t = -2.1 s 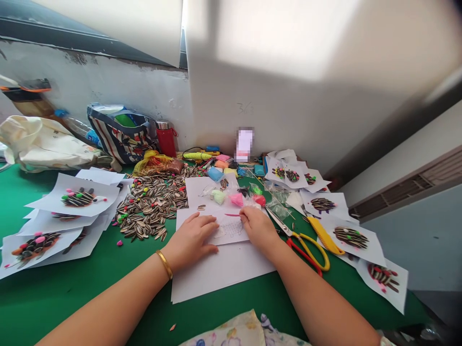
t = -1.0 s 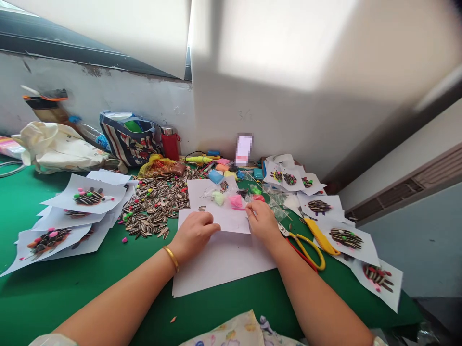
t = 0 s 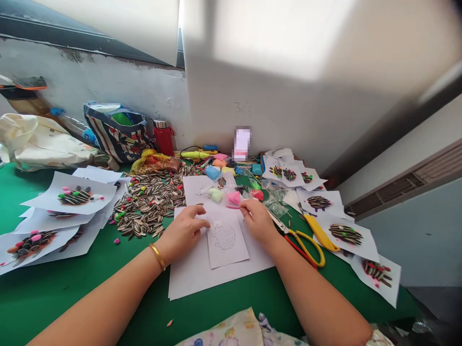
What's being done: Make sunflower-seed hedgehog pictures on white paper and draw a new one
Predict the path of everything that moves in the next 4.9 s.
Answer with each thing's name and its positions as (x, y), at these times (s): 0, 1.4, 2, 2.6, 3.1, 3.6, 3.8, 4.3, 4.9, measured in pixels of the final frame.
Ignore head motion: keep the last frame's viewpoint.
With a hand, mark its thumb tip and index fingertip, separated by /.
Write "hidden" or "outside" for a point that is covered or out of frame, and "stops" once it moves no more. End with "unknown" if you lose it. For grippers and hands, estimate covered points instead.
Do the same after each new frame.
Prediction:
small white paper with hedgehog drawing: (226, 239) (226, 243) (227, 243) (227, 242) (228, 240) (227, 242) (228, 242) (228, 239) (227, 262)
thin pink craft stick: hidden (222, 221) (222, 220) (225, 219) (234, 214) (236, 213) (237, 212) (239, 211) (246, 209)
left hand: (197, 227)/(210, 229) (209, 237)/(222, 234) (208, 238)/(222, 234) (208, 238)/(221, 233) (207, 232)/(215, 224) (211, 231)/(216, 219) (212, 231)/(216, 219) (210, 232)/(215, 217) (206, 267)/(210, 239)
right hand: (244, 208)/(239, 209) (228, 220)/(223, 221) (227, 219)/(223, 220) (232, 219)/(229, 219) (240, 214)/(238, 216) (229, 227)/(219, 224) (227, 227)/(218, 224) (250, 221)/(247, 222) (232, 247)/(239, 234)

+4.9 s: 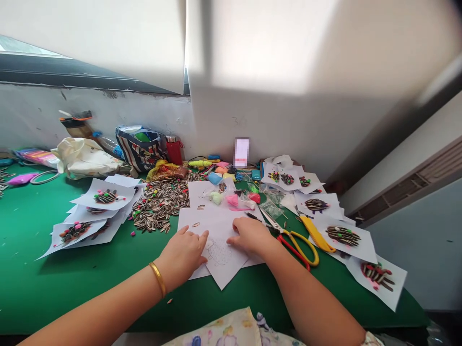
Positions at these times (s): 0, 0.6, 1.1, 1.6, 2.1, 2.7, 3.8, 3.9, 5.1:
small white paper with hedgehog drawing: (222, 256) (221, 252) (225, 236) (220, 226) (212, 226) (212, 226) (220, 227) (220, 227) (212, 227)
left hand: (204, 259)/(209, 235) (213, 227)/(217, 217) (215, 218)/(219, 212) (207, 217)/(208, 219) (209, 221)/(210, 215) (209, 221)/(211, 215) (210, 220)/(213, 214) (210, 220)/(213, 214) (215, 219)/(216, 217)
right hand: (229, 243)/(235, 232) (231, 234)/(224, 232) (237, 221)/(226, 219) (256, 219)/(247, 209) (223, 238)/(212, 235) (221, 240)/(210, 236) (242, 204)/(239, 199) (240, 200)/(238, 196) (228, 218)/(224, 220)

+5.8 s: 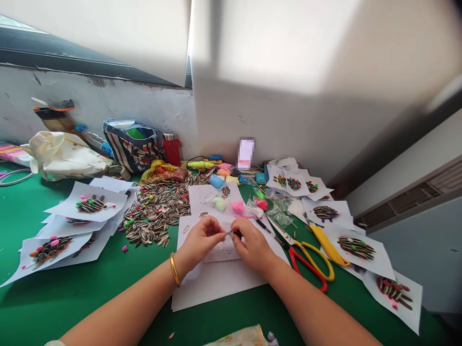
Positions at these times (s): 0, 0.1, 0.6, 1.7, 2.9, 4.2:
black clay in a small clear bag: (237, 234) (236, 232) (239, 231) (232, 238) (236, 236) (253, 223)
left hand: (228, 235)/(219, 231) (226, 231)/(217, 227) (219, 227)/(221, 227) (226, 237)/(224, 238) (223, 232)/(222, 236) (220, 225)/(221, 220)
right hand: (235, 235)/(233, 234) (236, 234)/(234, 235) (239, 231)/(236, 233) (231, 240)/(228, 240) (235, 239)/(232, 238) (253, 223)/(248, 220)

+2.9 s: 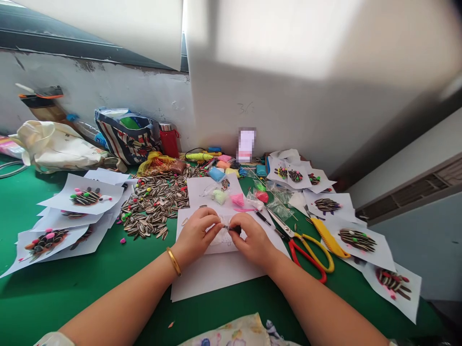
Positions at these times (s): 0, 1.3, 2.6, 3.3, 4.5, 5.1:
black clay in a small clear bag: (235, 229) (252, 216) (260, 214) stops
tiny black clay ball: hidden (218, 216) hidden hidden (230, 231) (232, 221)
left hand: (222, 225)/(221, 229) (218, 218)/(220, 213) (222, 222)/(218, 225) (226, 226)/(223, 236) (229, 232)/(227, 233) (222, 224)/(224, 225)
right hand: (234, 232)/(231, 231) (252, 216)/(247, 212) (227, 225)/(217, 217) (226, 232)/(222, 230) (233, 230)/(227, 230) (237, 223)/(234, 224)

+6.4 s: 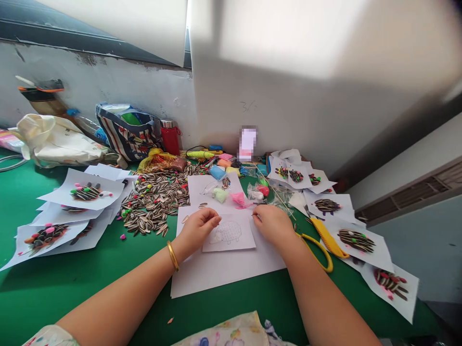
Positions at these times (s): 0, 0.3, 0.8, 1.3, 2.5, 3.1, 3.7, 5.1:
right hand: (258, 215)/(256, 219) (258, 216)/(255, 218) (239, 220)/(232, 218) (229, 229)/(224, 222) (222, 232)/(220, 234) (221, 235)/(216, 234) (227, 233)/(217, 232) (236, 226)/(231, 228)

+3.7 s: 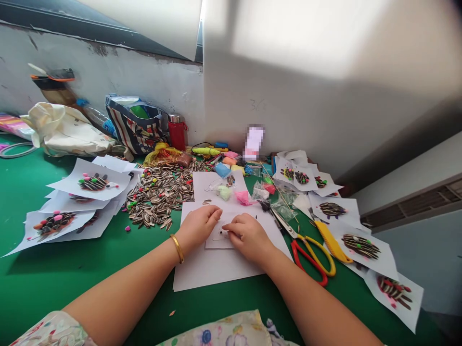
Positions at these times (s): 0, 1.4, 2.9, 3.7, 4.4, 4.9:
small white paper with hedgehog drawing: (219, 236) (229, 234) stops
left hand: (221, 212)/(222, 217) (221, 223)/(221, 221) (199, 203)/(201, 204) (218, 219)/(224, 214) stops
right hand: (230, 231)/(221, 229) (240, 225)/(235, 226) stops

